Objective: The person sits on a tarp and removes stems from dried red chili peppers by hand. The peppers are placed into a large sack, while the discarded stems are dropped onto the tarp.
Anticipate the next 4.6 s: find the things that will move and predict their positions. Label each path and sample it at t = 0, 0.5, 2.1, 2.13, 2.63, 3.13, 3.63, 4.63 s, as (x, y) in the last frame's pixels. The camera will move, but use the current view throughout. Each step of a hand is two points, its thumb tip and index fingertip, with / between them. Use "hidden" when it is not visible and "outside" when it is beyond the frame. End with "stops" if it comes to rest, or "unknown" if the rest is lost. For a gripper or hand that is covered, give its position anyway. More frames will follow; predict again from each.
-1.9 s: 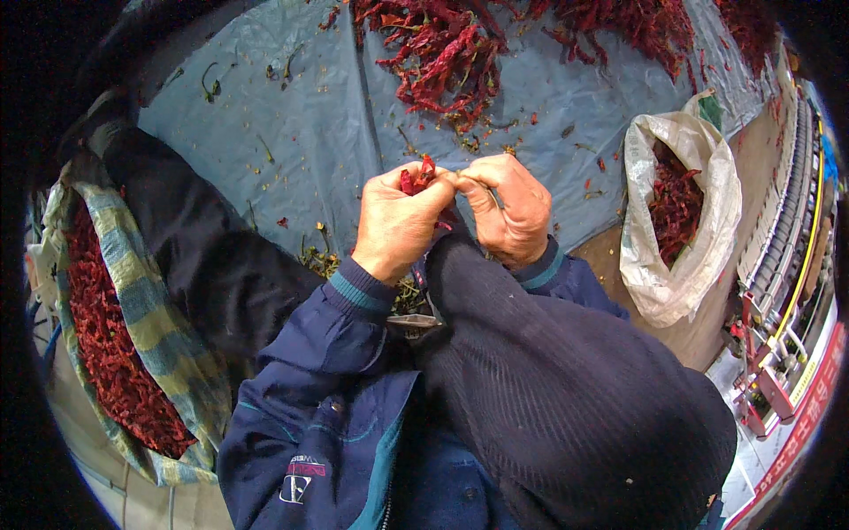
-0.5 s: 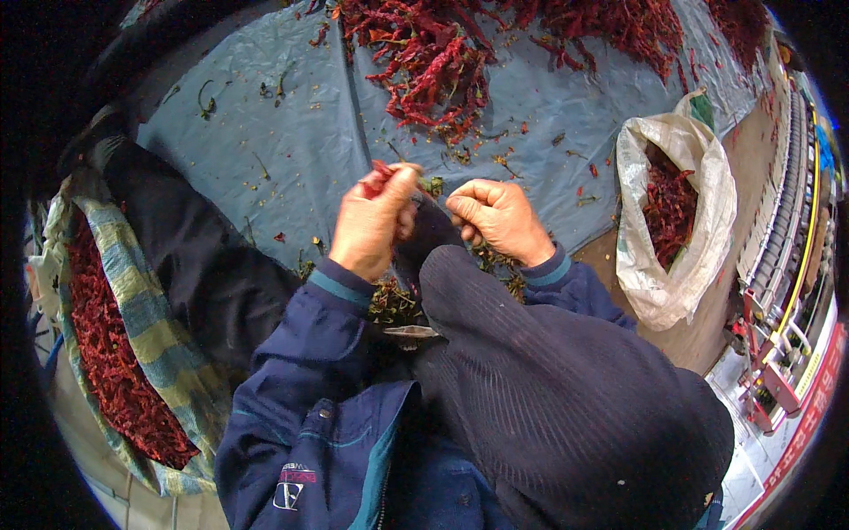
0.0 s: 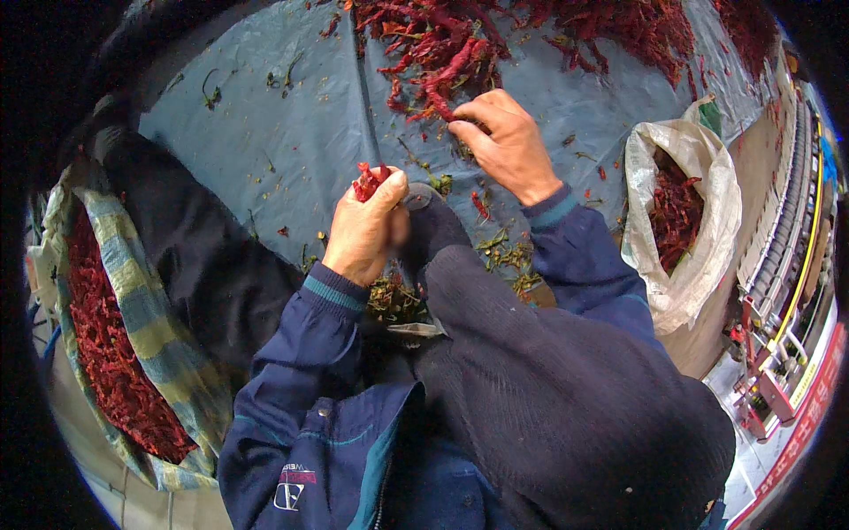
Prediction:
bunch of dried red chilies: (370, 183) (405, 184) (387, 195) (381, 194) (340, 194) (424, 201) (380, 185) (391, 196)
dried red chili: (439, 105) (437, 172) hidden hidden hidden hidden hidden hidden
orange-red dried chili: hidden hidden hidden hidden hidden (461, 130) (460, 121) (430, 182)
left hand: (393, 177)/(400, 185) (431, 177)/(439, 168) (415, 175)/(427, 187) (408, 171)/(421, 183) (370, 180)/(363, 200) (458, 203)/(457, 202) (408, 170)/(414, 174) (412, 170)/(423, 177)
right hand: (456, 129)/(458, 119) (445, 220)/(447, 208) (509, 164)/(496, 169) (507, 163)/(495, 171) (479, 207)/(489, 203) (463, 214)/(470, 205) (463, 131)/(470, 126) (477, 172)/(479, 168)

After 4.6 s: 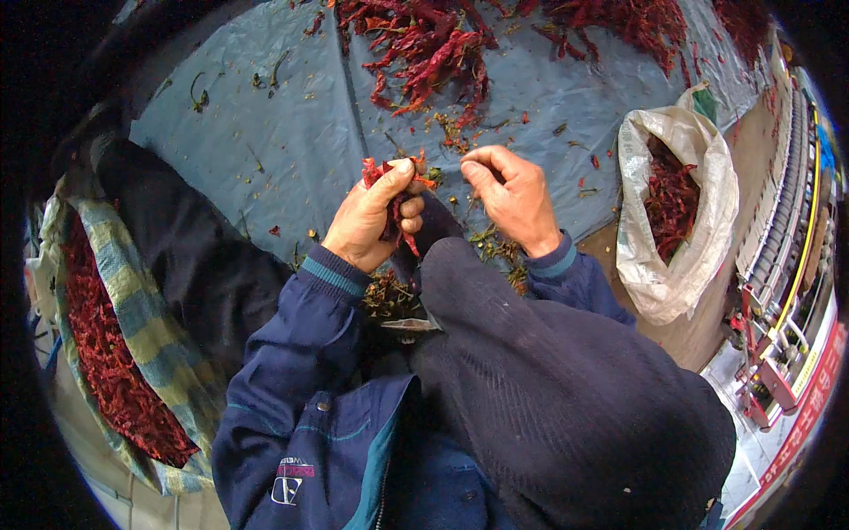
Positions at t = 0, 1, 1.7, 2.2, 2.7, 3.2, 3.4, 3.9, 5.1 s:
bunch of dried red chilies: (383, 188) (379, 185) (378, 180) (377, 184) (362, 189) (365, 187) (378, 184) (400, 169) (358, 194)
long dark red chili: hidden (456, 153) (445, 174) hidden hidden hidden hidden hidden hidden
dark shriveled chili: hidden hidden hidden hidden hidden (477, 98) (479, 136) (447, 180) (466, 173)
left hand: (404, 162)/(416, 169) (409, 171)/(421, 167) (406, 160)/(416, 161) (402, 165)/(411, 171) (382, 165)/(388, 188) (385, 165)/(391, 188) (410, 169)/(410, 183) (439, 168)/(439, 170) (393, 188)/(398, 188)
right hand: (471, 164)/(473, 159) (470, 148)/(460, 152) (471, 177)/(462, 170) (651, 209)/(637, 204) (519, 127)/(527, 124) (471, 107)/(482, 101) (484, 141)/(476, 144) (469, 170)/(461, 160) (467, 184)/(468, 174)

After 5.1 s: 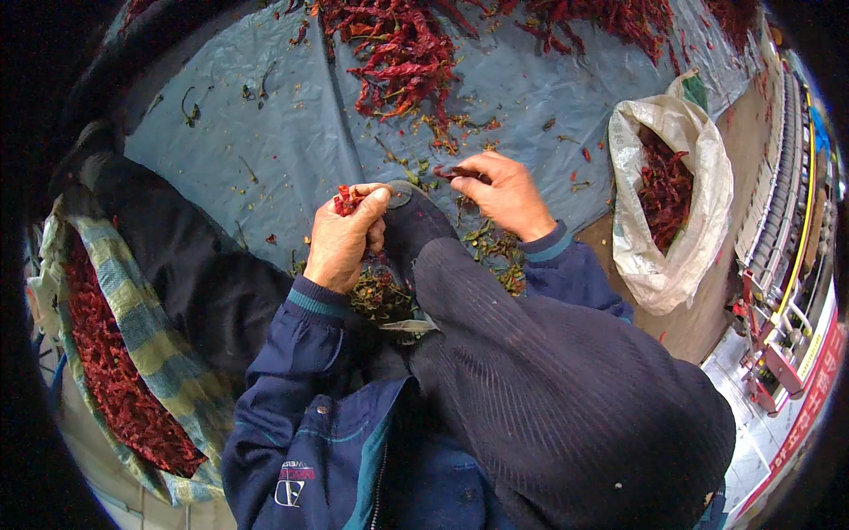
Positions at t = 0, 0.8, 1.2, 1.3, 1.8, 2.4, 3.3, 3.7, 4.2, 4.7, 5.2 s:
bunch of dried red chilies: (349, 201) (372, 197) (354, 205) (357, 202) (383, 177) (399, 208) (362, 213) (357, 191) (379, 205) (334, 193) (344, 225)
bright red dried chili: hidden hidden hidden (444, 98) (437, 127) (435, 176) hidden hidden hidden hidden hidden
dried red chili with green stem: hidden hidden hidden hidden hidden (403, 156) (389, 154) (394, 188) hidden hidden hidden
dark red chili with stem: hidden hidden hidden hidden hidden hidden hidden (401, 154) (401, 154) (401, 154) (400, 186)
left hand: (383, 193)/(387, 193) (404, 191)/(406, 192) (391, 194)/(391, 197) (393, 190)/(394, 193) (422, 172)/(421, 171) (439, 222)/(433, 221) (374, 186)/(378, 195) (390, 179)/(394, 171) (415, 203)/(415, 200) (357, 172)/(362, 181) (338, 181)/(347, 191)
right hand: (456, 185)/(457, 174) (665, 201)/(645, 188) (447, 117)/(465, 106) (438, 113)/(456, 106) (436, 171)/(433, 172) (447, 197)/(441, 206) (412, 164)/(413, 158) (410, 214)/(407, 197) (420, 183)/(414, 183) (422, 205)/(427, 195) (398, 156)/(397, 137)

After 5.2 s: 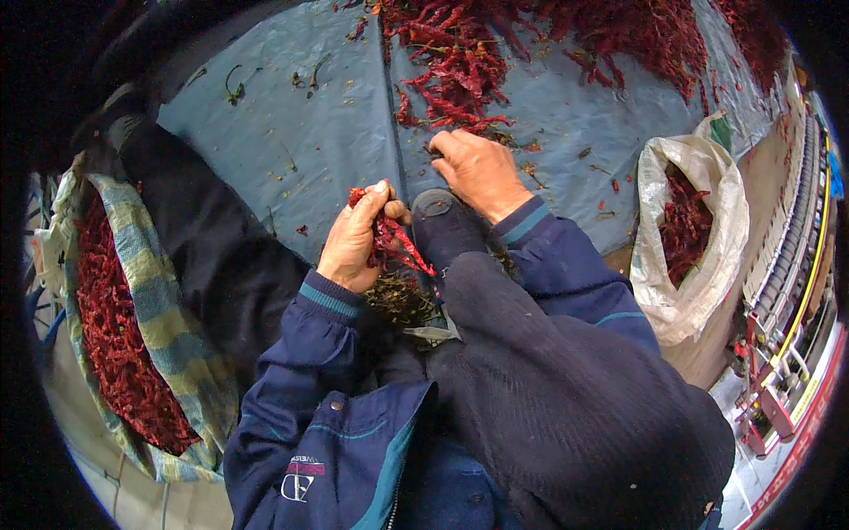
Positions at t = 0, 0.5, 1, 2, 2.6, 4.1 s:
bunch of dried red chilies: (382, 225) (391, 194) (400, 203) (411, 221) (408, 219) hidden
dark red chili with stem: (444, 194) (438, 219) (436, 210) hidden hidden hidden
left hand: (381, 181)/(388, 192) (427, 188)/(424, 185) (437, 204)/(438, 202) (405, 187)/(432, 179) (393, 180)/(424, 169) (75, 406)/(78, 382)
right hand: (439, 165)/(440, 146) (453, 174)/(446, 181) (449, 184)/(443, 191) (438, 207)/(442, 192) (522, 180)/(510, 186) (558, 203)/(550, 196)

